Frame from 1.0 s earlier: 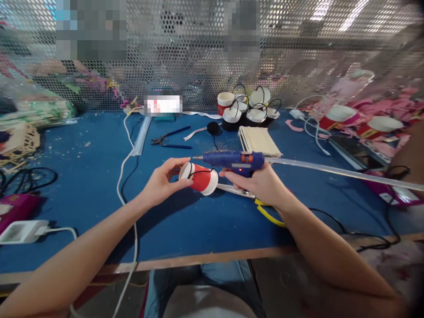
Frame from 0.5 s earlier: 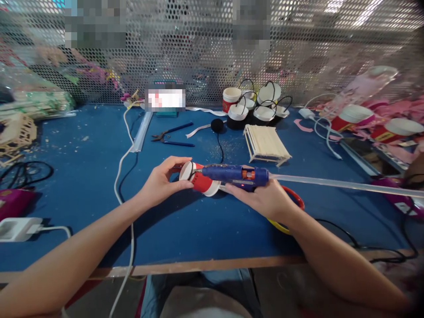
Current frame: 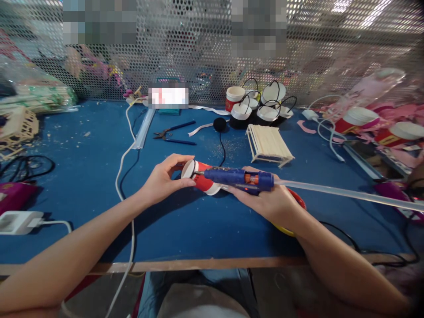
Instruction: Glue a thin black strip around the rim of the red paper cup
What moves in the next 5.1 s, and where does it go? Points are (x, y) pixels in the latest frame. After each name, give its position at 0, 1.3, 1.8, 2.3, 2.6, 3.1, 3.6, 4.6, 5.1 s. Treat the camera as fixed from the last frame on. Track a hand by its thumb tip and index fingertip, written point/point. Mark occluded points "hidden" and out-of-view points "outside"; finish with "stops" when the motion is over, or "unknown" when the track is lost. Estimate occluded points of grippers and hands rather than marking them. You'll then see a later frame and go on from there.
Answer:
left hand: (195, 183)/(196, 159) (194, 188)/(199, 161) (195, 189)/(200, 161) (195, 191)/(199, 155) (195, 192)/(198, 154) (195, 192)/(198, 155) (196, 191)/(197, 156) (195, 193)/(198, 156) (194, 194)/(198, 156)

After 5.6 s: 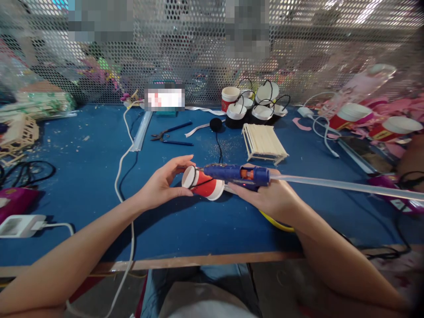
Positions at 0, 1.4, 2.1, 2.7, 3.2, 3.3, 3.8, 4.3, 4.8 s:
red paper cup: (203, 185) (197, 175) (206, 202) stops
blue hot glue gun: (240, 174) hidden (271, 145) stops
thin black strip: (196, 178) (190, 170) (200, 189) (201, 191) (201, 192) (201, 192) (201, 191) (200, 191) (197, 190)
left hand: (192, 195)/(194, 157) (190, 183)/(185, 153) (195, 204)/(201, 171) (196, 206)/(203, 173) (196, 208)/(202, 173) (197, 208)/(203, 173) (196, 206)/(205, 172) (203, 209)/(209, 179) (203, 206)/(209, 172)
right hand: (228, 183)/(235, 186) (234, 150)/(237, 147) (208, 188)/(211, 189) (209, 186)/(209, 190) (208, 183)/(208, 186) (209, 181)/(207, 184) (210, 181)/(201, 185) stops

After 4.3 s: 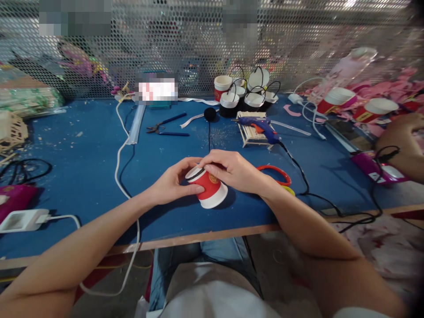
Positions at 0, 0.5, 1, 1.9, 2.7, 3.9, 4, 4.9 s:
red paper cup: (208, 187) (206, 185) (207, 186) (206, 187) (203, 182) (195, 170) (195, 169) (194, 166)
blue hot glue gun: (263, 127) (263, 127) (263, 127) (263, 127) (263, 127) (266, 107) (266, 105) (232, 160)
thin black strip: (198, 175) (196, 174) (197, 174) (198, 171) (203, 167) (193, 170) (193, 169) (187, 162)
left hand: (202, 191)/(206, 164) (202, 187)/(206, 157) (203, 187)/(206, 158) (198, 174)/(196, 176) (203, 184)/(199, 152) (196, 179)/(189, 146) (196, 178)/(189, 146) (197, 174)/(188, 144)
right hand: (209, 166)/(199, 169) (208, 166)/(199, 170) (207, 170)/(201, 172) (206, 169)/(198, 171) (215, 154)/(205, 148) (261, 127)/(267, 117) (255, 126)/(258, 125) (221, 170)/(226, 168)

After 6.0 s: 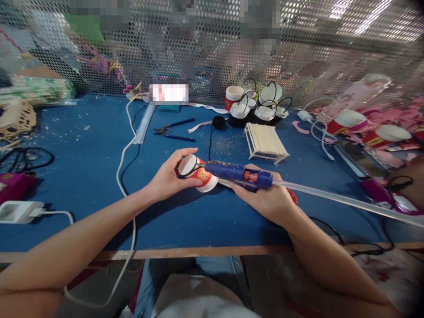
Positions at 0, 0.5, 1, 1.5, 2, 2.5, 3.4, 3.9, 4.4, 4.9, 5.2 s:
blue hot glue gun: (241, 175) (245, 176) (245, 177) (245, 179) (247, 174) (247, 173) (245, 177) (246, 175) (245, 164) (278, 124) (269, 134)
left hand: (203, 183)/(197, 152) (200, 188)/(199, 151) (199, 189)/(201, 151) (200, 189)/(200, 151) (199, 190)/(200, 151) (199, 192)/(201, 151) (200, 188)/(199, 152) stops
right hand: (229, 184)/(235, 184) (232, 184)/(239, 187) (233, 184)/(235, 187) (231, 187)/(238, 188) (235, 181)/(237, 184) (234, 180)/(238, 182) (233, 184)/(236, 188) (233, 183)/(236, 185) (231, 175)/(237, 179) (270, 132)/(273, 144) (269, 138)/(276, 142)

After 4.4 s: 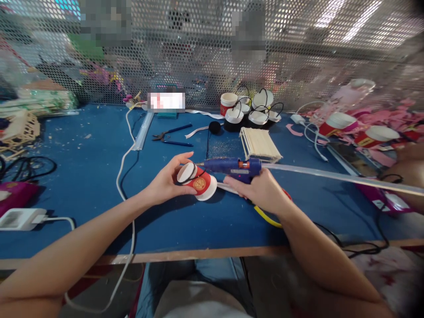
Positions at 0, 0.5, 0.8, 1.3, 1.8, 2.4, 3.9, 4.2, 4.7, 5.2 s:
red paper cup: (198, 182) (196, 179) (196, 180) (200, 192) (201, 197) (202, 201) (199, 197) (199, 198) (199, 199) (200, 202)
blue hot glue gun: (237, 167) (269, 129) (262, 138) (265, 147) stops
thin black strip: (192, 176) (190, 173) (190, 174) (196, 181) (199, 186) (200, 190) (201, 180) (201, 180) (201, 182) (200, 188)
left hand: (197, 193)/(194, 155) (195, 188)/(190, 154) (196, 189)/(191, 154) (197, 200)/(199, 161) (197, 207)/(203, 165) (196, 213)/(205, 167) (175, 158)/(171, 174) (183, 167)/(183, 166) (191, 175)/(191, 160) (204, 200)/(204, 168)
right hand: (226, 178)/(231, 182) (262, 136)/(266, 147) (263, 141)/(270, 145) (202, 183)/(205, 183) (209, 183)/(209, 184) (209, 183)/(208, 186) (211, 179)/(206, 181) (211, 179)/(205, 181) (210, 180)/(204, 182) (210, 184)/(202, 188)

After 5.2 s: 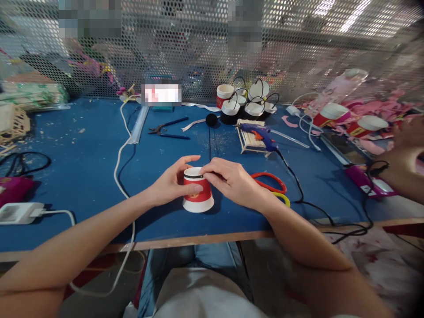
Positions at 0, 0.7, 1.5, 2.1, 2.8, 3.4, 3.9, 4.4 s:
red paper cup: (197, 191) (199, 193) (198, 190) (198, 190) (198, 185) (195, 175) (193, 175) (193, 171)
blue hot glue gun: (261, 134) (261, 134) (261, 134) (261, 134) (261, 134) (261, 134) (259, 130) (241, 140)
thin black strip: (197, 178) (197, 178) (196, 176) (196, 176) (197, 175) (196, 170) (193, 171) (188, 165)
left hand: (202, 189)/(202, 159) (198, 181)/(201, 174) (184, 158)/(184, 163) (180, 153)/(180, 164) (198, 184)/(201, 156) (193, 181)/(194, 151) (194, 180)/(195, 152) (189, 176)/(189, 147)
right hand: (208, 173)/(200, 177) (206, 174)/(196, 176) (205, 174)/(199, 177) (205, 174)/(199, 176) (208, 174)/(200, 169) (251, 130)/(249, 125) (261, 138)/(268, 134) (229, 155)/(230, 156)

